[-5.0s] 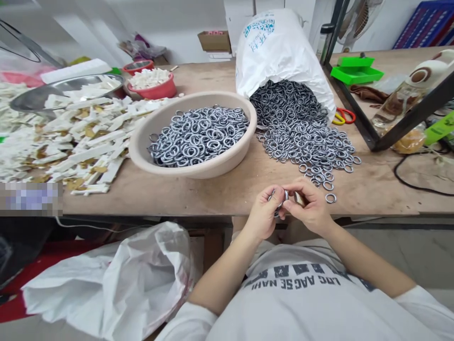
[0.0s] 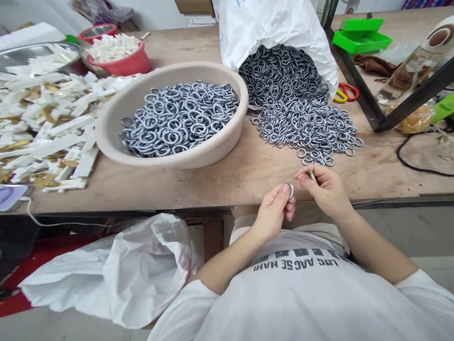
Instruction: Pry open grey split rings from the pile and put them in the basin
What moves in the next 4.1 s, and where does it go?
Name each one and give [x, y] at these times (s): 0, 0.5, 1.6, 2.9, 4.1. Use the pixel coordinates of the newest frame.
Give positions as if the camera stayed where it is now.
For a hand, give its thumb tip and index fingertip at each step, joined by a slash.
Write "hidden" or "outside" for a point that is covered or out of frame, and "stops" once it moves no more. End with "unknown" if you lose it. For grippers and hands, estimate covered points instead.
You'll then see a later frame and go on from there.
small blade tool with white handle: [313, 176] [292, 197] [306, 186] [335, 173] [294, 199]
grey split ring: [290, 190] [288, 190] [295, 197] [281, 196] hidden
grey split ring: hidden [327, 175] [327, 175] hidden [288, 192]
left hand: [289, 185]/[290, 200] [287, 183]/[286, 199] [290, 183]/[295, 202] [279, 185]/[280, 200] [286, 182]/[286, 199]
right hand: [300, 181]/[298, 181] [291, 200]/[304, 207] [294, 186]/[294, 194] [320, 177]/[332, 175] [293, 205]/[302, 207]

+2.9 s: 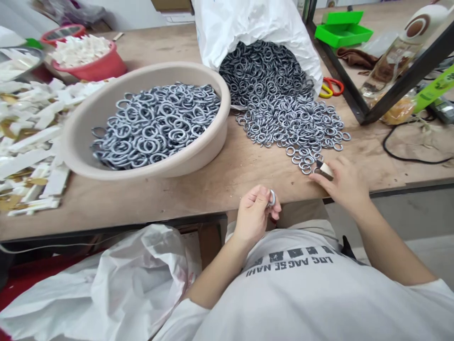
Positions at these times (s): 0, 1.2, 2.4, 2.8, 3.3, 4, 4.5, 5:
small blade tool with white handle: [325, 169] [285, 200] [310, 169] [310, 174] [300, 199] [290, 202] [297, 188] [304, 173]
grey split ring: hidden [277, 193] [285, 205] [279, 197] hidden hidden hidden hidden
grey split ring: hidden hidden [304, 166] [292, 179] [286, 198] [284, 198] [293, 215] hidden
grey split ring: hidden hidden hidden hidden hidden hidden [297, 156] [285, 179]
left hand: [268, 186]/[271, 202] [275, 182]/[277, 200] [286, 197]/[288, 214] [280, 186]/[284, 189] [286, 189]/[285, 207] [281, 190]/[282, 202] [290, 204]/[285, 219] [277, 183]/[281, 185]
right hand: [310, 174]/[322, 171] [283, 206]/[294, 207] [301, 172]/[309, 169] [299, 177]/[300, 183] [286, 205]/[291, 198] [288, 209]/[299, 210] [294, 165]/[301, 171] [283, 179]/[291, 175]

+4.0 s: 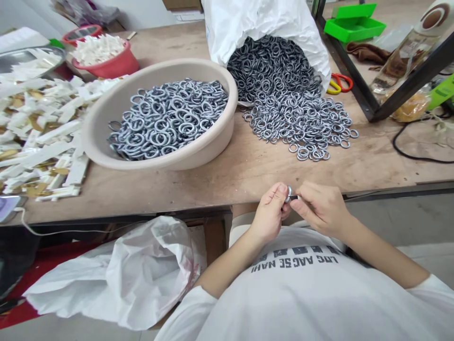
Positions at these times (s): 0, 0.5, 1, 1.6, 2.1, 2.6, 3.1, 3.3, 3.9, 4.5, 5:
small blade tool with white handle: [294, 197] [302, 183] [309, 169] [300, 187] [283, 198] [296, 155] [296, 175] [298, 168] [299, 179] [286, 191] [303, 153]
grey split ring: [288, 193] [297, 210] hidden hidden hidden hidden hidden hidden hidden hidden hidden
grey split ring: hidden [303, 152] [290, 174] [281, 192] [280, 191] [279, 198] hidden hidden hidden hidden hidden
grey split ring: hidden hidden [292, 147] [292, 147] [292, 147] [288, 165] [284, 186] [289, 186] [285, 187] [283, 185] [281, 192]
bunch of grey split rings: hidden hidden [278, 197] hidden hidden hidden [264, 187] [271, 194] [282, 200] [280, 200] [275, 203]
left hand: [286, 184]/[286, 197] [294, 198]/[289, 214] [281, 177]/[285, 180] [276, 180]/[281, 197] [273, 178]/[278, 195] [275, 185]/[276, 202] [274, 181]/[276, 181] [283, 184]/[286, 192] [281, 179]/[285, 192] [280, 179]/[283, 192] [278, 185]/[284, 180]
right hand: [292, 203]/[303, 205] [299, 161]/[306, 168] [288, 174]/[295, 171] [284, 189]/[282, 184] [280, 204]/[292, 205] [287, 161]/[296, 156] [287, 179]/[294, 187] [289, 174]/[295, 182] [285, 182]/[282, 179] [284, 196]/[297, 201] [300, 157]/[309, 151]

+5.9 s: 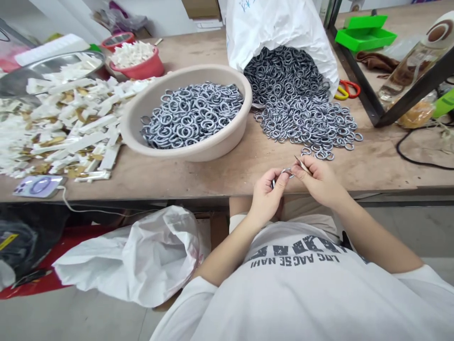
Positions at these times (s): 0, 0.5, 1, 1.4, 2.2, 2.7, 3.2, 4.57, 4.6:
small blade tool with white handle: [303, 166] [276, 167] [269, 187] [298, 165] [341, 148] [308, 155] [323, 155] [289, 175] [289, 175]
bunch of grey split rings: [274, 183] [262, 185] [262, 207] [235, 210] [227, 203] hidden hidden hidden hidden
grey split ring: [287, 172] [263, 172] [264, 191] hidden hidden hidden hidden hidden hidden
grey split ring: hidden hidden hidden hidden hidden hidden [303, 156] [285, 171] [286, 171]
left hand: [287, 174]/[289, 176] [265, 168]/[267, 180] [271, 194]/[269, 204] [239, 196]/[243, 198] [229, 186]/[231, 184] [189, 76]/[185, 78] [291, 155]/[291, 153] [282, 159]/[283, 177] [282, 159]/[283, 177]
right hand: [293, 167]/[294, 173] [278, 170]/[273, 166] [274, 184]/[276, 179] [298, 170]/[303, 163] [326, 155]/[333, 146] [305, 157]/[312, 156] [309, 150]/[307, 157] [290, 180]/[296, 185] [289, 181]/[296, 185]

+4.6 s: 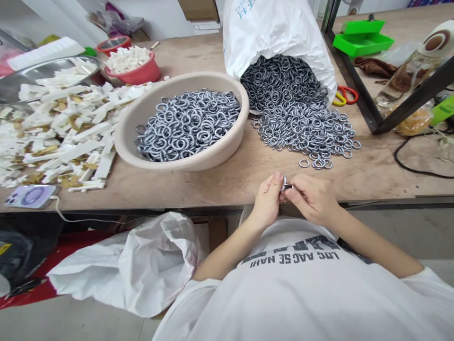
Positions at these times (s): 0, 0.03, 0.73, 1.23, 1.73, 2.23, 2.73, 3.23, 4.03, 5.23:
small blade tool with white handle: [287, 188] [287, 188] [307, 167] [294, 177] [317, 157] [314, 165] [307, 174] [290, 186] [325, 161] [299, 178]
grey split ring: [304, 163] [304, 163] [291, 170] [282, 179] [287, 188] [283, 176] hidden hidden hidden hidden
grey split ring: hidden hidden hidden hidden hidden [298, 169] [284, 175] [286, 183] [280, 182] hidden
left hand: [281, 172]/[282, 188] [281, 172]/[282, 188] [281, 172]/[287, 174] [281, 172]/[282, 189] [288, 181]/[290, 198] [283, 170]/[288, 171] [284, 171]/[286, 186] [284, 172]/[286, 190] [280, 171]/[286, 178] [294, 185]/[294, 199]
right hand: [288, 194]/[294, 197] [287, 194]/[294, 197] [293, 168]/[295, 174] [290, 180]/[294, 184] [306, 160]/[315, 163] [302, 164]/[301, 170] [295, 177]/[293, 173] [290, 189]/[297, 193] [319, 165]/[326, 161] [301, 176]/[310, 189]

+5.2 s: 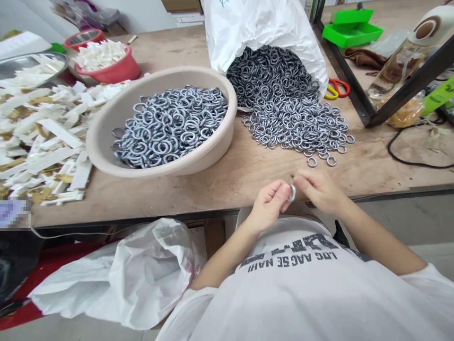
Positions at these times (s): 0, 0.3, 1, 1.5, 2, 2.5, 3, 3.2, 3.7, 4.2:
small blade tool with white handle: [294, 177] [312, 160] [302, 166] [292, 180] [299, 167] [338, 157] [299, 187] [298, 187] [294, 192] [284, 176]
grey split ring: [292, 192] [279, 183] hidden hidden hidden hidden hidden hidden hidden hidden
grey split ring: [311, 162] [305, 169] [292, 185] [280, 179] [291, 187] hidden hidden hidden hidden hidden
grey split ring: [331, 161] [331, 161] [331, 161] [331, 161] [331, 161] [308, 170] [283, 180] [281, 186] [284, 190] [278, 182]
left hand: [288, 186]/[289, 200] [277, 177]/[281, 176] [288, 177]/[290, 193] [281, 172]/[282, 190] [291, 180]/[288, 198] [165, 109]/[160, 100] [281, 176]/[284, 189] [280, 180]/[281, 195] [284, 184]/[282, 199] [276, 179]/[274, 196]
right hand: [295, 176]/[306, 188] [307, 164]/[316, 162] [288, 166]/[292, 169] [288, 184]/[297, 188] [298, 171]/[308, 181] [329, 160]/[336, 162] [282, 192]/[290, 186] [288, 195]/[293, 188] [282, 203]/[296, 191] [280, 187]/[281, 180]

